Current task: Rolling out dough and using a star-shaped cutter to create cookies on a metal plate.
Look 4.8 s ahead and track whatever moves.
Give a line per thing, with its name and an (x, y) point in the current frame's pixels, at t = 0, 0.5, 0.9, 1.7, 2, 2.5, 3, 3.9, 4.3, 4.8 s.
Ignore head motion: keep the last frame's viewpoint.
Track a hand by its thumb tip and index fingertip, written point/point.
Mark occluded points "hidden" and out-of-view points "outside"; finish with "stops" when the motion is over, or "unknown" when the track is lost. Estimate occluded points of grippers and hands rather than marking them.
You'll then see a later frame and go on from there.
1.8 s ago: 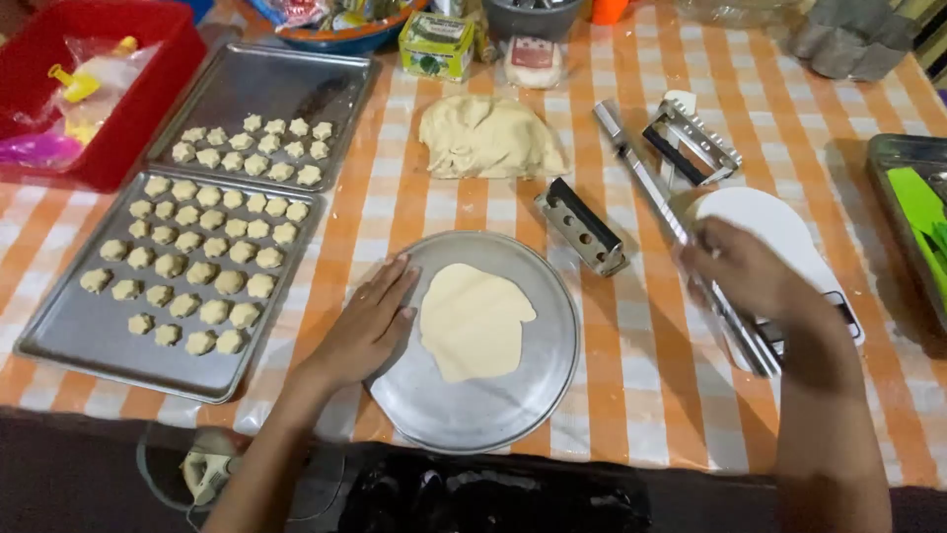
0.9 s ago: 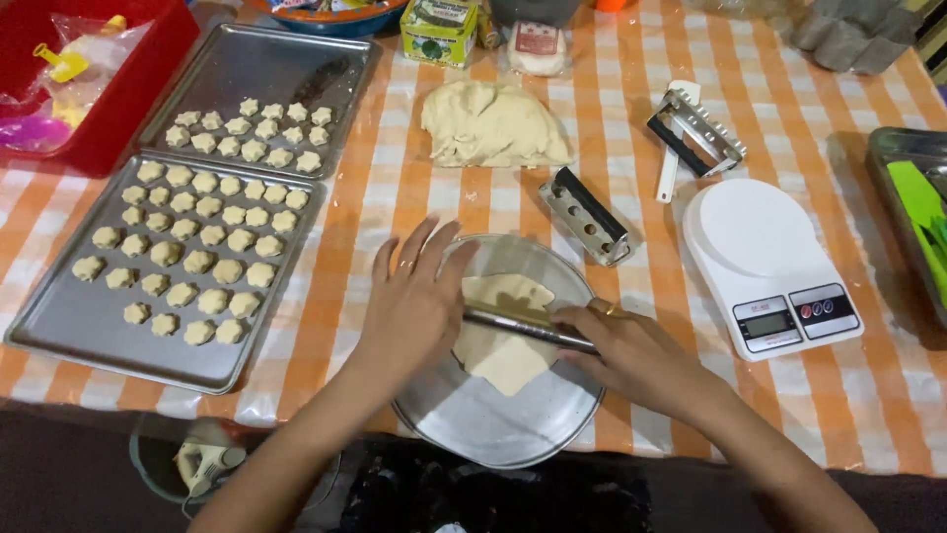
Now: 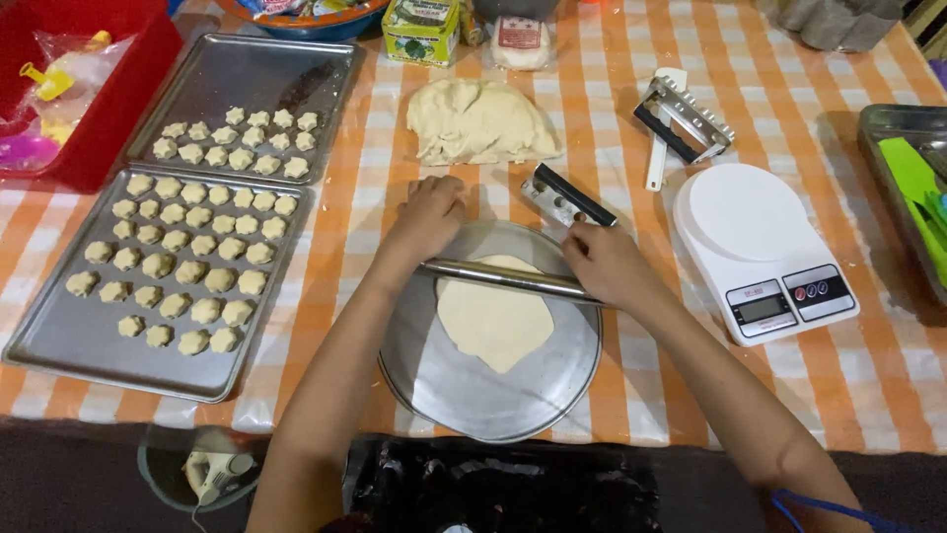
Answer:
steel rolling pin: (512, 278) (519, 262) (521, 275) (508, 301) (520, 320) (500, 334) (485, 336) (478, 361) (477, 366) (462, 386)
left hand: (460, 206)/(462, 191) (458, 162)/(460, 164) (463, 158)/(466, 160) (456, 203)/(457, 186) (470, 240)/(446, 204) (455, 279)/(445, 229) (454, 275)/(451, 227) (437, 304)/(436, 254) (452, 321)/(451, 256) (427, 364)/(431, 282)
right hand: (566, 239)/(568, 257) (575, 192)/(585, 205) (569, 215)/(578, 228) (529, 286)/(541, 268) (497, 333)/(526, 274) (504, 377)/(515, 296) (501, 360)/(523, 294) (517, 408)/(512, 333) (488, 416)/(501, 333) (465, 474)/(476, 372)

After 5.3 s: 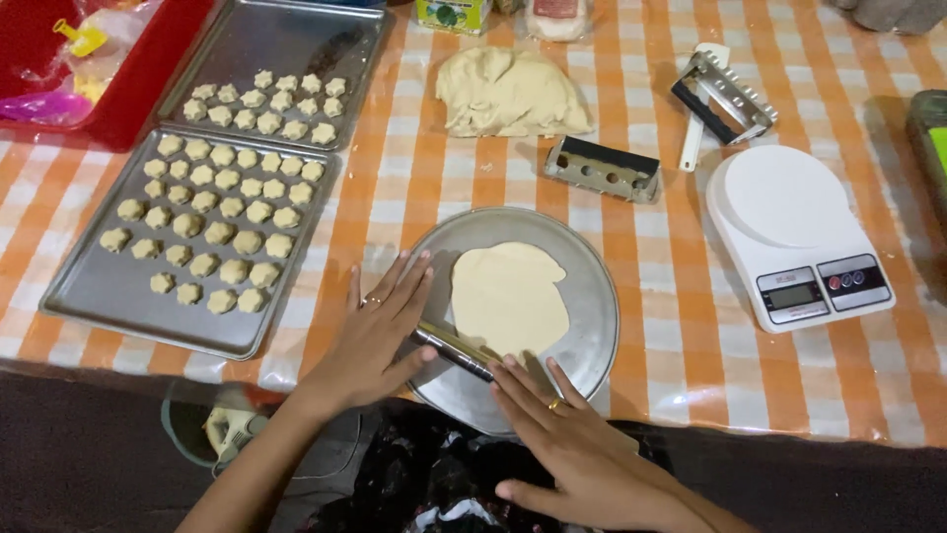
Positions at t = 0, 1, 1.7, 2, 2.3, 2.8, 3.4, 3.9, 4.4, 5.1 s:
steel rolling pin: (481, 366) (520, 342) (503, 366) (498, 379) (483, 377) (482, 373) (504, 328) (514, 313) (525, 290) (523, 276)
left hand: (437, 351)/(433, 269) (469, 262)/(470, 217) (433, 372)/(437, 291) (409, 374)/(424, 323) (415, 372)/(420, 345) (415, 366)/(420, 350) (453, 325)/(448, 282) (481, 257)/(458, 217) (494, 175)/(468, 152) (502, 228)/(493, 190)
right hand: (492, 487)/(482, 378) (561, 364)/(569, 301) (507, 479)/(519, 364) (530, 481)/(511, 406) (551, 435)/(539, 400) (553, 427)/(545, 384) (578, 369)/(570, 328) (578, 309)/(576, 291) (612, 247)/(622, 288) (550, 288)/(572, 242)

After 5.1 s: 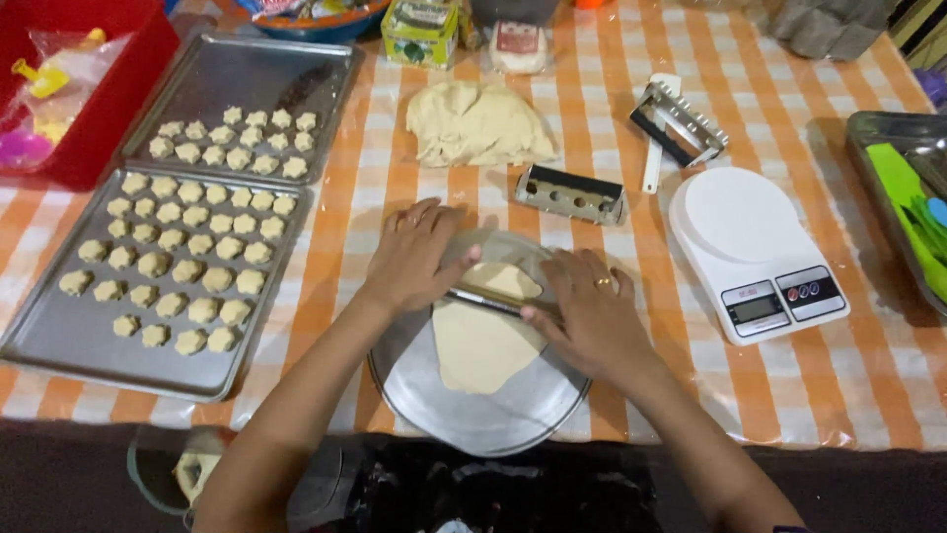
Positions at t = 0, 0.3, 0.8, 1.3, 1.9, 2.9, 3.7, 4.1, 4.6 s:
steel rolling pin: (499, 302) (503, 294) (517, 276) (522, 271) (520, 263) (529, 242) (510, 216) (511, 208) (511, 208)
metal multi-star cutter with black handle: (571, 195) (571, 195) (571, 195) (571, 195) (571, 195) (576, 198) (667, 147) (656, 152) (658, 156)
left hand: (476, 255)/(465, 219) (490, 232)/(474, 225) (494, 176)/(476, 193) (495, 157)/(478, 191) (509, 161)/(501, 154) (476, 229)/(476, 214) (458, 227)/(455, 213) (468, 244)/(492, 234) (455, 253)/(475, 243)
right hand: (525, 312)/(544, 266) (535, 283)/(546, 266) (568, 224)/(584, 259) (583, 219)/(593, 245) (588, 217)/(591, 238) (601, 208)/(599, 181) (685, 171)/(675, 170) (671, 177)/(660, 176) (672, 175)/(663, 182)

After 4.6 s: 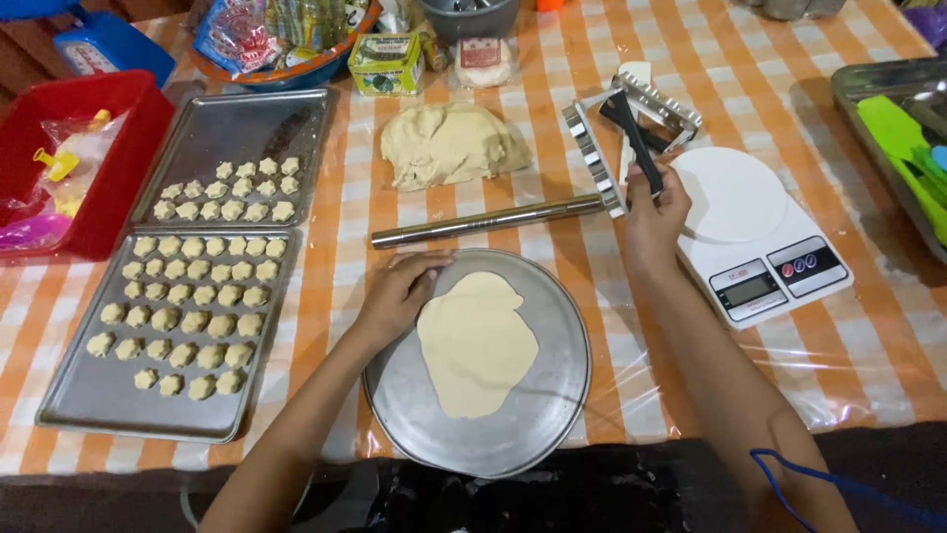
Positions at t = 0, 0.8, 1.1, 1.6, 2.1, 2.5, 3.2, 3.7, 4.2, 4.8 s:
round metal plate: (478, 361) (513, 377) (534, 378) (531, 368) (527, 372) (499, 343) (482, 338) stops
flat sheet of dough: (476, 343) (502, 360) (527, 363) (530, 350) (525, 352) (490, 325) (480, 320) stops
metal multi-star cutter with black handle: (611, 150) (511, 268) (536, 318) (538, 344) (593, 308) (534, 298) (492, 298) (482, 312) (500, 306) (500, 305)
left hand: (433, 271)/(452, 259) (451, 463)/(431, 328) (523, 477)/(445, 356) (542, 465)/(444, 369) (524, 492)/(479, 367) (535, 462)/(447, 360) (421, 405)/(402, 360) (411, 325)/(411, 278) (487, 259)/(482, 215) (479, 261)/(481, 220)
right hand: (636, 165)/(629, 172) (544, 284)/(552, 286) (582, 340)/(582, 320) (607, 356)/(596, 323) (644, 335)/(630, 317) (603, 322)/(595, 296) (550, 292)/(539, 273) (548, 277)/(535, 249) (468, 222)/(480, 217) (458, 220)/(481, 221)

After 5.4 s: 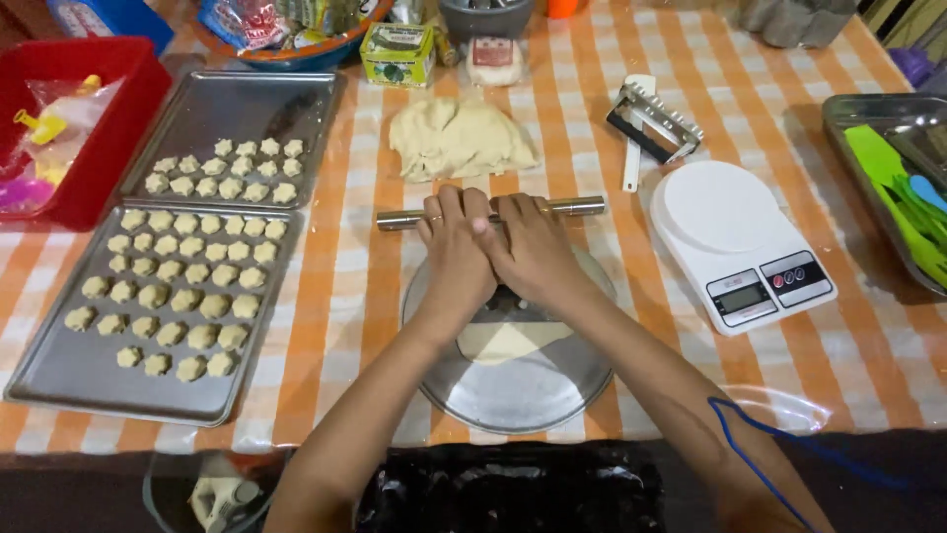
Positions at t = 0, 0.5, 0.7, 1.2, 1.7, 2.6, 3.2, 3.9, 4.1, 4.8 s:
left hand: (489, 227)/(485, 221) (388, 199)/(382, 216) (387, 203)/(378, 219) (402, 203)/(389, 212) (486, 246)/(497, 214) (491, 189)/(503, 183) (499, 211)/(506, 202) (548, 280)/(515, 280) (542, 278)/(505, 289) (545, 282)/(506, 286)
right hand: (479, 224)/(493, 220) (416, 262)/(431, 223) (413, 276)/(441, 243) (519, 233)/(501, 213) (509, 237)/(499, 224) (512, 236)/(515, 237) (509, 215)/(516, 246) (545, 242)/(539, 254) (545, 252)/(540, 271) (551, 260)/(537, 263)

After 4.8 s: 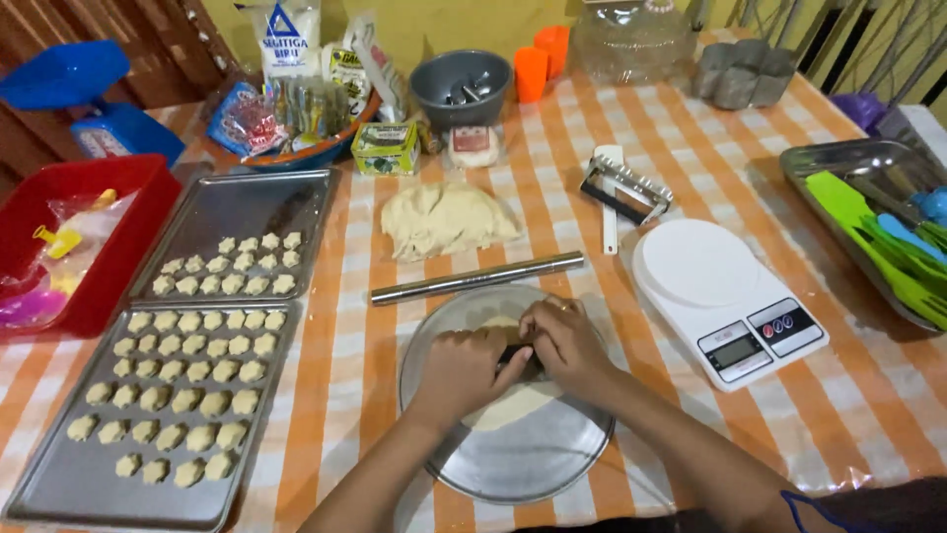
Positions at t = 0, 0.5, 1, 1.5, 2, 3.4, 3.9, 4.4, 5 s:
right hand: (537, 329)/(524, 333) (524, 334)/(531, 348) (526, 334)/(535, 349) (526, 331)/(525, 344) (518, 338)/(531, 350) (533, 323)/(522, 341) (531, 322)/(521, 342) (552, 305)/(525, 325) (553, 302)/(510, 301)

